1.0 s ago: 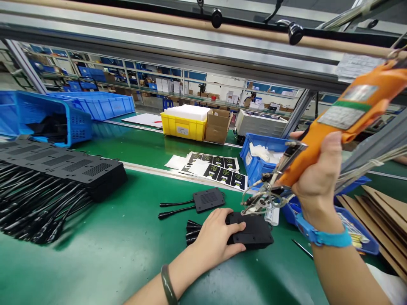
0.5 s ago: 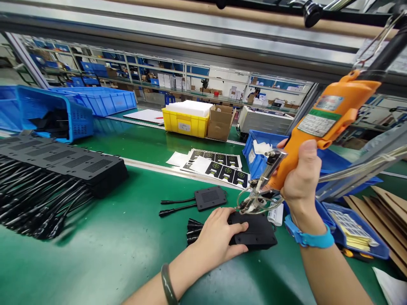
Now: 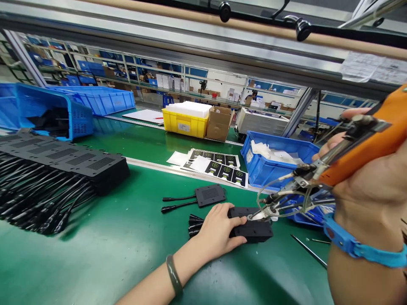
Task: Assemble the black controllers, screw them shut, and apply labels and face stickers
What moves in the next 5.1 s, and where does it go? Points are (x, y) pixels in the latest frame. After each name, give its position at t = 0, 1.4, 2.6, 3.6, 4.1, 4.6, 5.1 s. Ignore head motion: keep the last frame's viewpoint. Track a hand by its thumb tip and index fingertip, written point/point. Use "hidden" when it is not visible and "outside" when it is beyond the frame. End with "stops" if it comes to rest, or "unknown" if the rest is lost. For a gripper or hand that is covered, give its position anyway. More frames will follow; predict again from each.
orange electric screwdriver: (362, 148) (329, 131) (359, 142) (375, 154) (382, 159) (360, 165) (351, 168)
black controller with cables: (249, 223) (249, 224) (248, 222) (244, 220) (209, 191) stops
left hand: (245, 243)/(245, 220) (244, 242)/(247, 219) (244, 241)/(244, 222) (244, 239)/(244, 216) (207, 201)/(209, 187) (238, 244)/(244, 220) (238, 245)/(243, 222)
right hand: outside/(358, 111) (370, 100)/(307, 112) outside/(350, 107) unknown

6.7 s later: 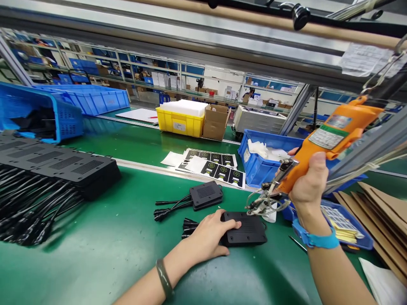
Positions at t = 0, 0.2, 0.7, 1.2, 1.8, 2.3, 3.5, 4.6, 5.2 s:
orange electric screwdriver: (315, 152) (319, 155) (341, 132) (292, 148) (390, 148) (326, 166) (278, 145) (322, 154) (302, 167)
left hand: (226, 258)/(239, 224) (225, 253)/(239, 223) (238, 257)/(241, 223) (240, 250)/(242, 223) stops
right hand: (324, 151)/(292, 154) (325, 157)/(292, 157) (374, 121)/(313, 124) (299, 143)/(272, 149) outside/(349, 125) (334, 165)/(293, 164) (285, 140)/(259, 143) (347, 153)/(295, 149) (316, 168)/(278, 169)

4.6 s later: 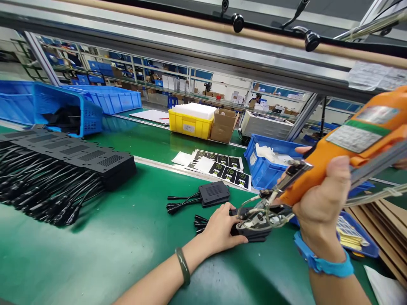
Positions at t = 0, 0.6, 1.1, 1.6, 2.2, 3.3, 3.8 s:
orange electric screwdriver: (328, 157) (309, 167) (334, 175) (378, 168) (348, 177) (378, 168) (322, 160)
black controller with cables: (247, 225) (246, 224) (246, 223) (215, 189) stops
left hand: (248, 245)/(244, 224) (248, 245)/(247, 221) (244, 235)/(244, 213) (222, 207)/(221, 188) (239, 246)/(245, 222) stops
right hand: (348, 156)/(303, 151) (322, 169)/(287, 169) (359, 175)/(307, 166) outside/(344, 158) (361, 177)/(317, 171) outside/(344, 158) (326, 161)/(300, 158)

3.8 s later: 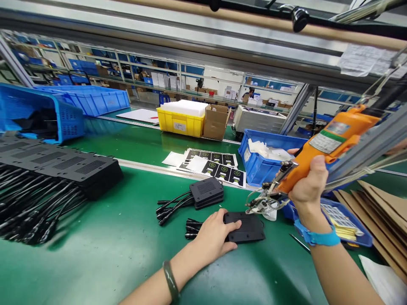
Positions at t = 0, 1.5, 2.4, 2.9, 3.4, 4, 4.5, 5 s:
orange electric screwdriver: (315, 155) (285, 153) (323, 165) (310, 176) (333, 156) (282, 152) (269, 149) (339, 160)
left hand: (235, 251)/(240, 223) (235, 253)/(242, 223) (236, 249)/(242, 222) (236, 250)/(241, 221) (242, 248)/(247, 221) (246, 245)/(248, 220) (246, 246)/(249, 220) (244, 242)/(246, 220)
right hand: (320, 156)/(292, 153) (289, 153)/(268, 156) (340, 166)/(294, 164) (306, 180)/(284, 178) (393, 137)/(333, 130) (288, 150)/(263, 150) (272, 149)/(253, 155) (396, 132)/(341, 124)

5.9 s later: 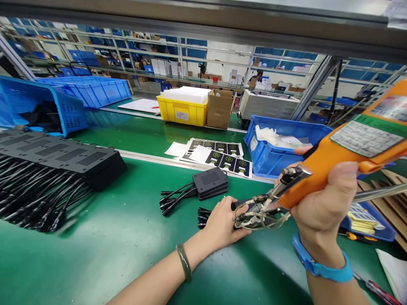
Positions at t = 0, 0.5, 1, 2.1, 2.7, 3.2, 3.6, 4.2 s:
orange electric screwdriver: (337, 157) (331, 162) outside (318, 151) (321, 152) (323, 153) (317, 158) hidden
black controller with cables: (251, 213) (249, 215) (210, 178) stops
black controller with cables: hidden hidden (256, 220) (250, 218) (242, 210) (242, 209) stops
left hand: (251, 233)/(250, 210) (248, 232)/(247, 212) (212, 192)/(211, 173) (238, 238)/(243, 213) (233, 226)/(236, 204) (234, 227)/(236, 204) (235, 227)/(236, 204) (239, 228)/(239, 207)
right hand: (354, 161)/(297, 164) (333, 171)/(296, 164) outside/(401, 136) (318, 153)/(293, 155) unknown

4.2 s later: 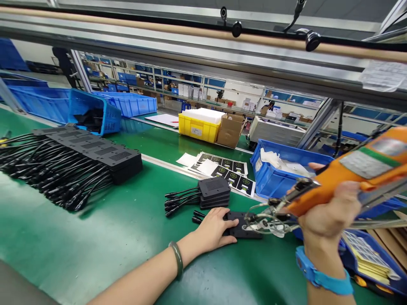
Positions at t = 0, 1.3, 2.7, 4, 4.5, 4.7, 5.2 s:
orange electric screwdriver: hidden hidden (331, 175) hidden (296, 180) (290, 182) (381, 187)
black controller with cables: (243, 225) (250, 238) (258, 242) (248, 230) (233, 210) (228, 202) (214, 184)
left hand: (235, 244)/(238, 223) (239, 258)/(243, 233) (248, 261)/(253, 236) (243, 251)/(241, 229) unknown

